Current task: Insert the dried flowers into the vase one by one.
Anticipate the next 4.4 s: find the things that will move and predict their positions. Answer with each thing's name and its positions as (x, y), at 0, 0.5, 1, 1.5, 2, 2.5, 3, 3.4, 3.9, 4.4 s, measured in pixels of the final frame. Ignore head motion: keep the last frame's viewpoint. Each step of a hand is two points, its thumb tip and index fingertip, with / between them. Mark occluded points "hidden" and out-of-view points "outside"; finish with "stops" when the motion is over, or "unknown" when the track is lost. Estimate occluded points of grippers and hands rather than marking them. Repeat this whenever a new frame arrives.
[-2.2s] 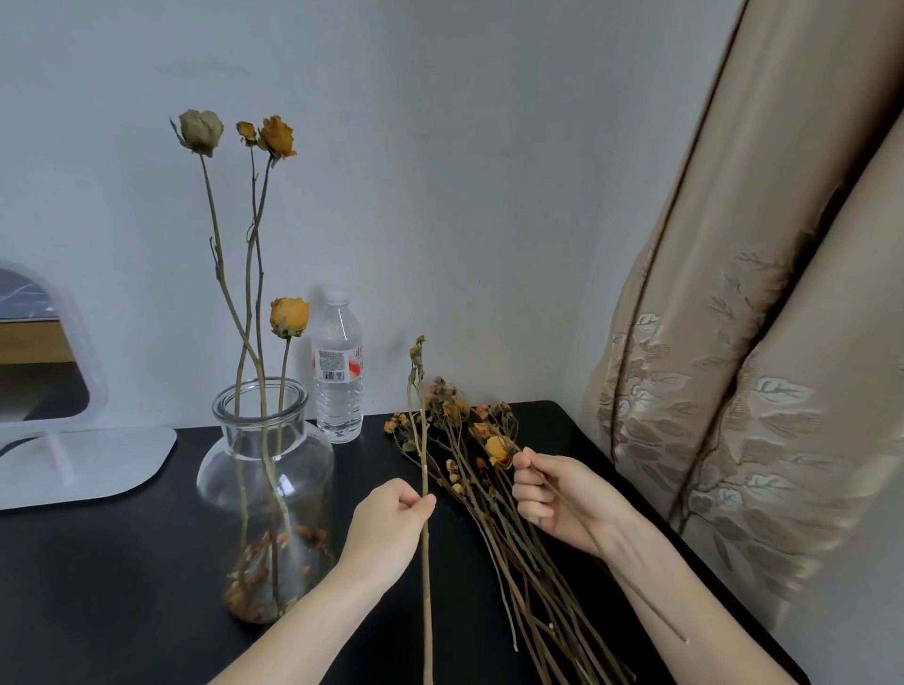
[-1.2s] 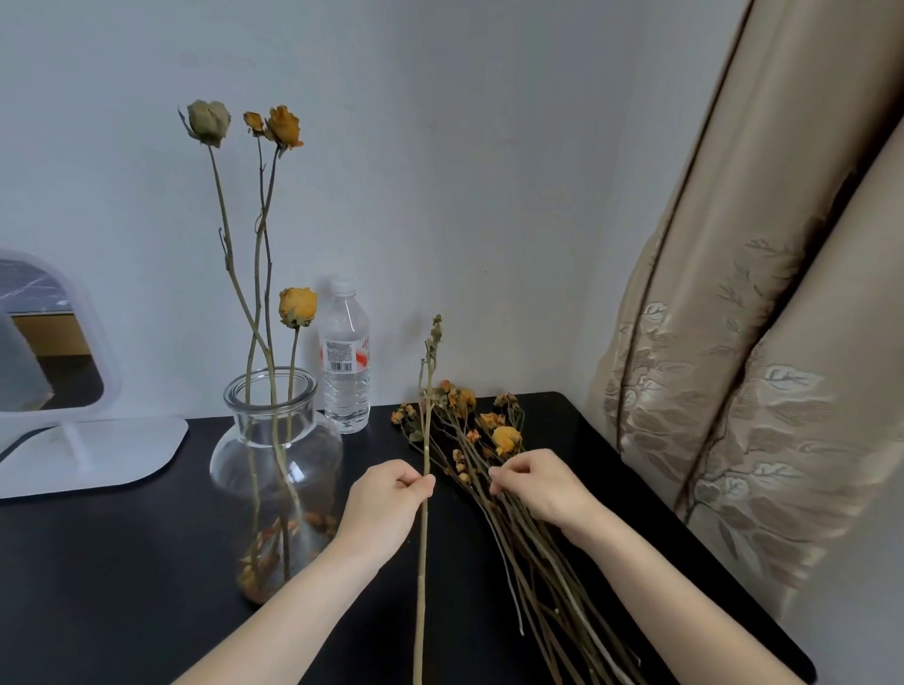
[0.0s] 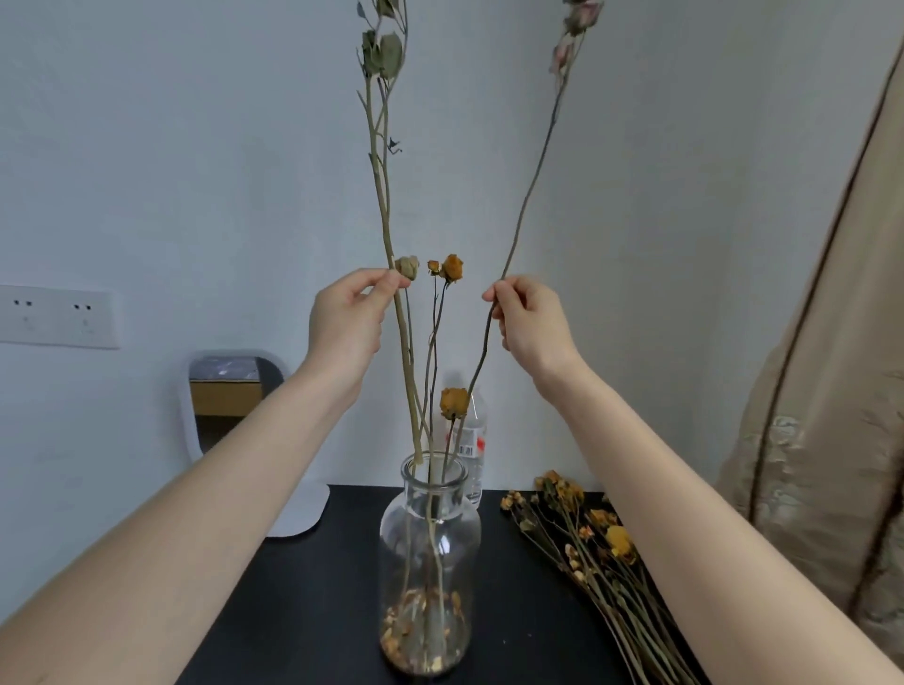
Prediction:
thick dried stem with green leaves: (388, 240) (411, 347) (426, 444) stops
dried stem with pink blooms: (508, 261) (460, 346) (448, 423) (433, 424) stops
branched dried stem with pale buds and leaves: hidden hidden hidden hidden (609, 606) (612, 614) (606, 614) (598, 598) (583, 601) (586, 561)
long dried stem with orange rose: hidden hidden hidden hidden hidden (641, 613) (642, 593) (644, 577) (659, 581) (657, 513)
left hand: (391, 267)/(413, 275) (417, 374)/(429, 377) (432, 442)/(429, 446) (530, 572)/(511, 595) (610, 608)/(600, 632) (617, 613)/(611, 640) (607, 593)/(603, 621) (597, 572)/(601, 588) (581, 575)/(586, 595) (587, 548)/(596, 561)
right hand: (506, 285)/(485, 299) (458, 365)/(445, 383) (439, 431)/(442, 445) (525, 464)/(527, 473) (676, 612)/(678, 615) (617, 594)/(625, 607) (623, 565)/(624, 580) (620, 539)/(615, 555) (628, 534)/(630, 555) (649, 483)/(639, 502)

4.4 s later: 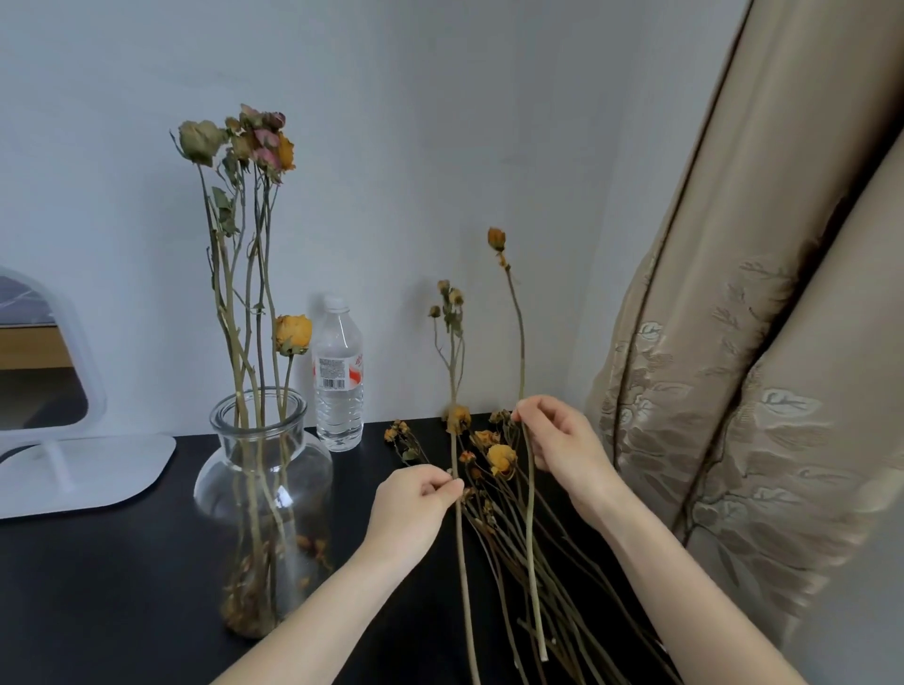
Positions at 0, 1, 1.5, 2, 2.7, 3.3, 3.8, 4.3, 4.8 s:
branched dried stem with pale buds and leaves: (456, 487) (113, 106) (214, 325) (231, 360) stops
long dried stem with orange rose: (525, 431) (368, 177) (358, 209) (364, 167) (295, 280) (266, 352) (257, 354) stops
left hand: (457, 474)/(467, 486) (154, 157)/(175, 175) (232, 357)/(237, 367) (247, 413)/(234, 380) (285, 459)/(276, 414) (287, 460)/(272, 418) (286, 460)/(272, 420) (360, 584)/(354, 547) (498, 537)/(485, 561)
right hand: (520, 401)/(509, 422) (372, 188)/(343, 210) (365, 223)/(337, 242) (367, 183)/(338, 200) (286, 315)/(277, 332) (267, 386)/(275, 402) (289, 384)/(290, 395) (476, 475)/(471, 478) (532, 518)/(533, 514)

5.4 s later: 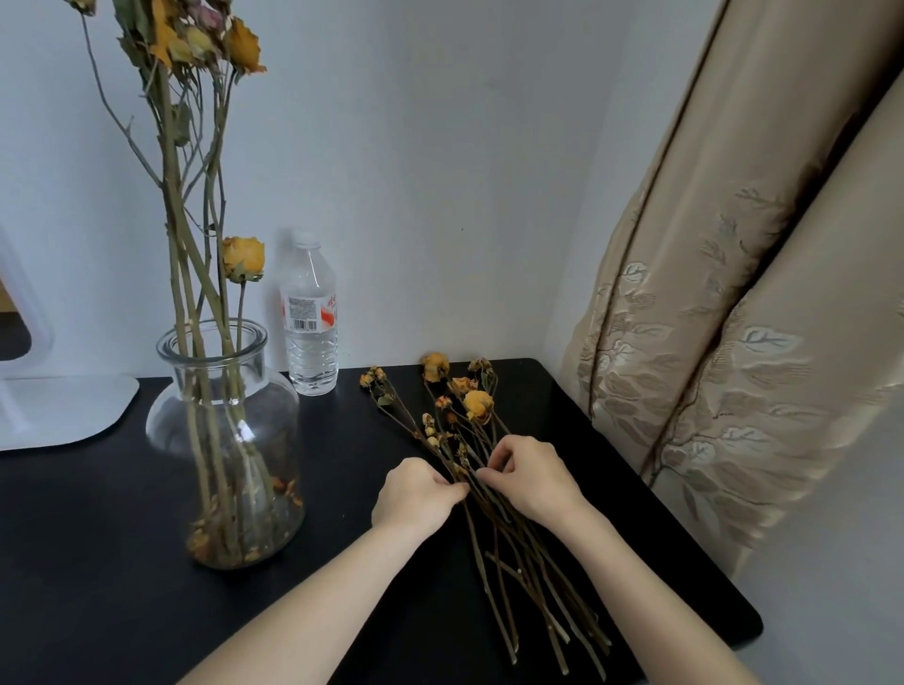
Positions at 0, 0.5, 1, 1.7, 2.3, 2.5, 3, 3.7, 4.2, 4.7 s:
long thin stem with one small orange bud: (465, 499) (420, 496) (395, 474) (402, 389) outside outside (203, 210) (204, 270) hidden hidden
branched dried stem with several orange buds: (441, 455) (460, 482) (479, 439) (488, 311) (385, 116) (376, 133) (357, 162) (344, 166) (351, 22) (269, 149)
left hand: (468, 480)/(456, 509) (422, 473)/(424, 482) (396, 453)/(401, 474) (402, 407)/(410, 424) (66, 8)/(99, 41) (107, 70)/(137, 94) (216, 293)/(206, 292) (192, 317)/(178, 321) (262, 378)/(215, 329) (266, 377)/(226, 338)
right hand: (475, 464)/(487, 463) (451, 482)/(461, 478) (473, 436)/(469, 448) (484, 320)/(466, 326) (369, 140)/(338, 148) (361, 157)/(329, 165) (341, 186)/(313, 200) (327, 191)/(298, 202) (307, 65)/(275, 71) (236, 215)/(224, 229)

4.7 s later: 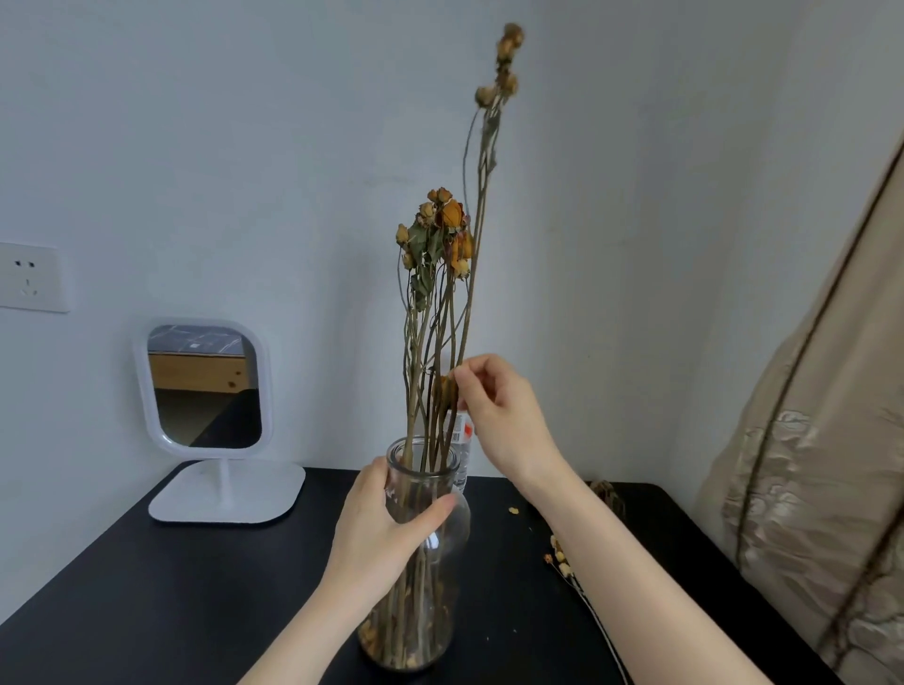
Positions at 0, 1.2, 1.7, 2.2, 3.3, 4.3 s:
branched dried stem with several orange buds: (468, 311) (450, 416) (437, 414) (428, 415) (436, 408) (436, 408)
short thin stem with pale bud: (618, 658) (618, 658) (618, 658) (618, 658) (618, 658) (585, 645)
left hand: (460, 495)/(423, 456) (457, 495)/(423, 465) (456, 498)/(424, 470) (456, 499)/(423, 461) (575, 645)/(575, 652) (594, 633)/(576, 635)
right hand: (457, 366)/(445, 375) (428, 438)/(440, 460) (420, 426)/(427, 442) (410, 425)/(417, 444) (636, 566)/(633, 567) (627, 651)/(632, 643)

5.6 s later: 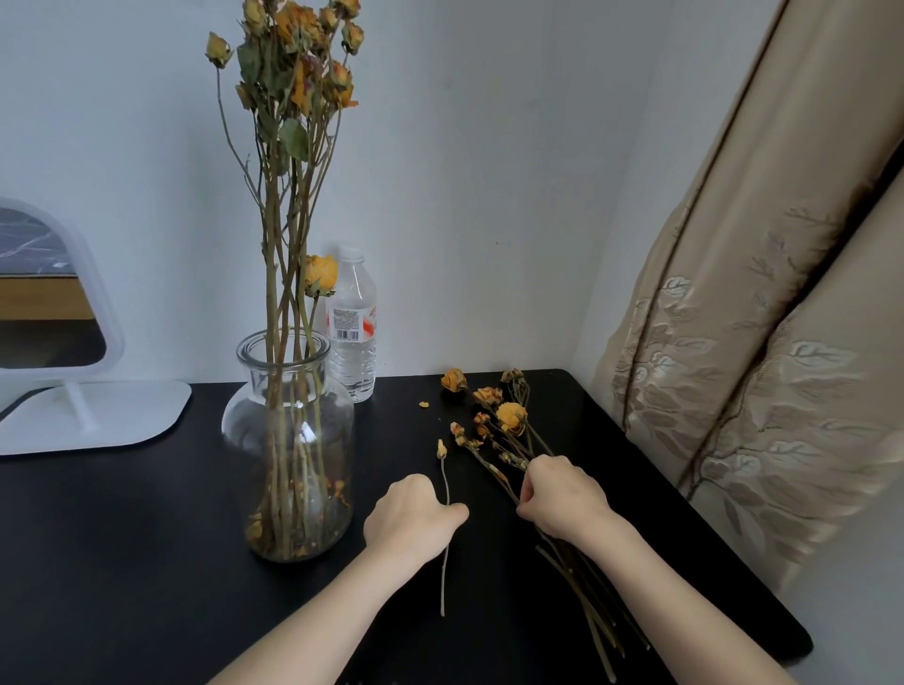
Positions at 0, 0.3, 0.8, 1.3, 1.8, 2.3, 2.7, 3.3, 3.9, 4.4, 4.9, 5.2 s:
short thin stem with pale bud: (448, 525) (450, 525) (447, 518) (456, 481) (248, 236) (259, 236) (276, 325) (280, 432) hidden hidden hidden hidden
short dried stem with bud cluster: (517, 501) (520, 500) (520, 472) (499, 380) (446, 240) (403, 220) (381, 243) (388, 226) (361, 168) (306, 243) (290, 292) (292, 342)
left hand: (457, 504)/(429, 514) (459, 504)/(433, 516) (455, 497)/(426, 512) (461, 467)/(457, 482) (265, 259)/(268, 267) (260, 236)/(264, 243) (274, 325)/(275, 332) (306, 391)/(256, 336) (328, 388)/(300, 348) (304, 391)/(297, 355) stops
right hand: (523, 505)/(520, 497) (522, 498)/(524, 490) (513, 463)/(517, 482) (500, 384)/(488, 399) (453, 239)/(430, 251) (410, 218)/(387, 231) (388, 241)/(368, 253) (390, 229)/(371, 240) (363, 173)/(345, 186) (300, 246)/(295, 263) (284, 273)/(287, 295) (282, 328)/(291, 342)

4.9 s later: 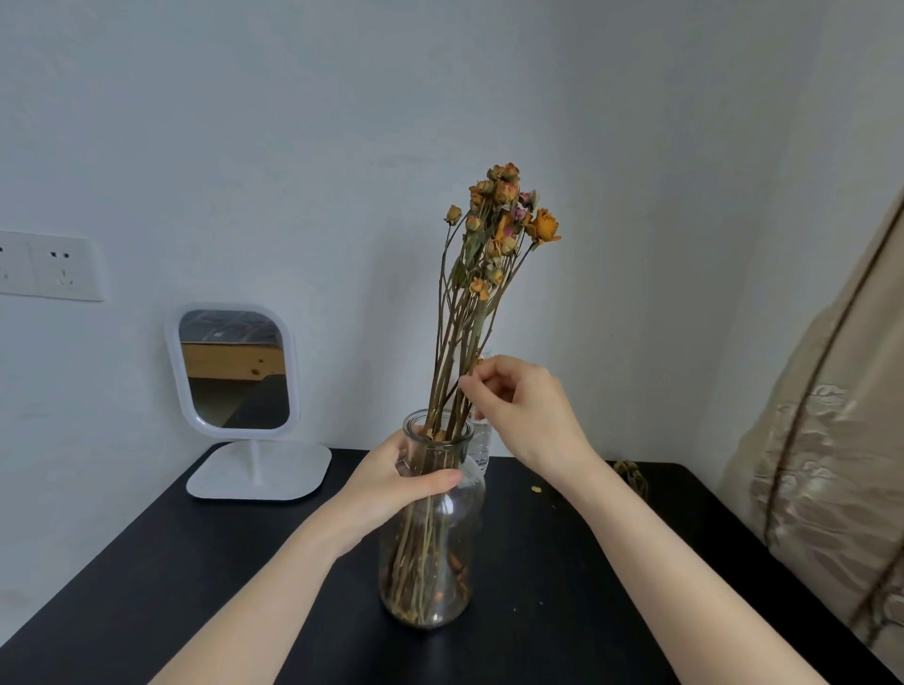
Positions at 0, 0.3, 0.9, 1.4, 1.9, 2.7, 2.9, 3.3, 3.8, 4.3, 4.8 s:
short dried stem with bud cluster: (463, 388) (456, 428) (453, 446) stops
short bare stem piece: hidden hidden hidden hidden hidden (717, 670) (716, 665) (696, 655) (676, 670) (628, 662) (595, 668)
dried stem with small dark orange bloom: hidden hidden hidden hidden (709, 644) (709, 644) (709, 644) (703, 637) (697, 633) (675, 604) (672, 603)
left hand: (466, 473)/(450, 437) (466, 473)/(450, 442) (469, 471)/(450, 436) (435, 558)/(422, 550) (660, 617)/(650, 620) (716, 634)/(687, 638) (715, 637)/(693, 640) (688, 629)/(673, 630) (658, 623)/(645, 623) (623, 619)/(623, 626) (596, 616)/(602, 630)
right hand: (460, 372)/(460, 390) (449, 416)/(457, 429) (458, 402)/(463, 408) (552, 506)/(551, 506) (714, 583)/(716, 578) (706, 619)/(723, 624) (712, 632)/(718, 631) (707, 628)/(715, 635) (703, 618)/(711, 623) (638, 608)/(648, 615) (632, 593)/(649, 599)

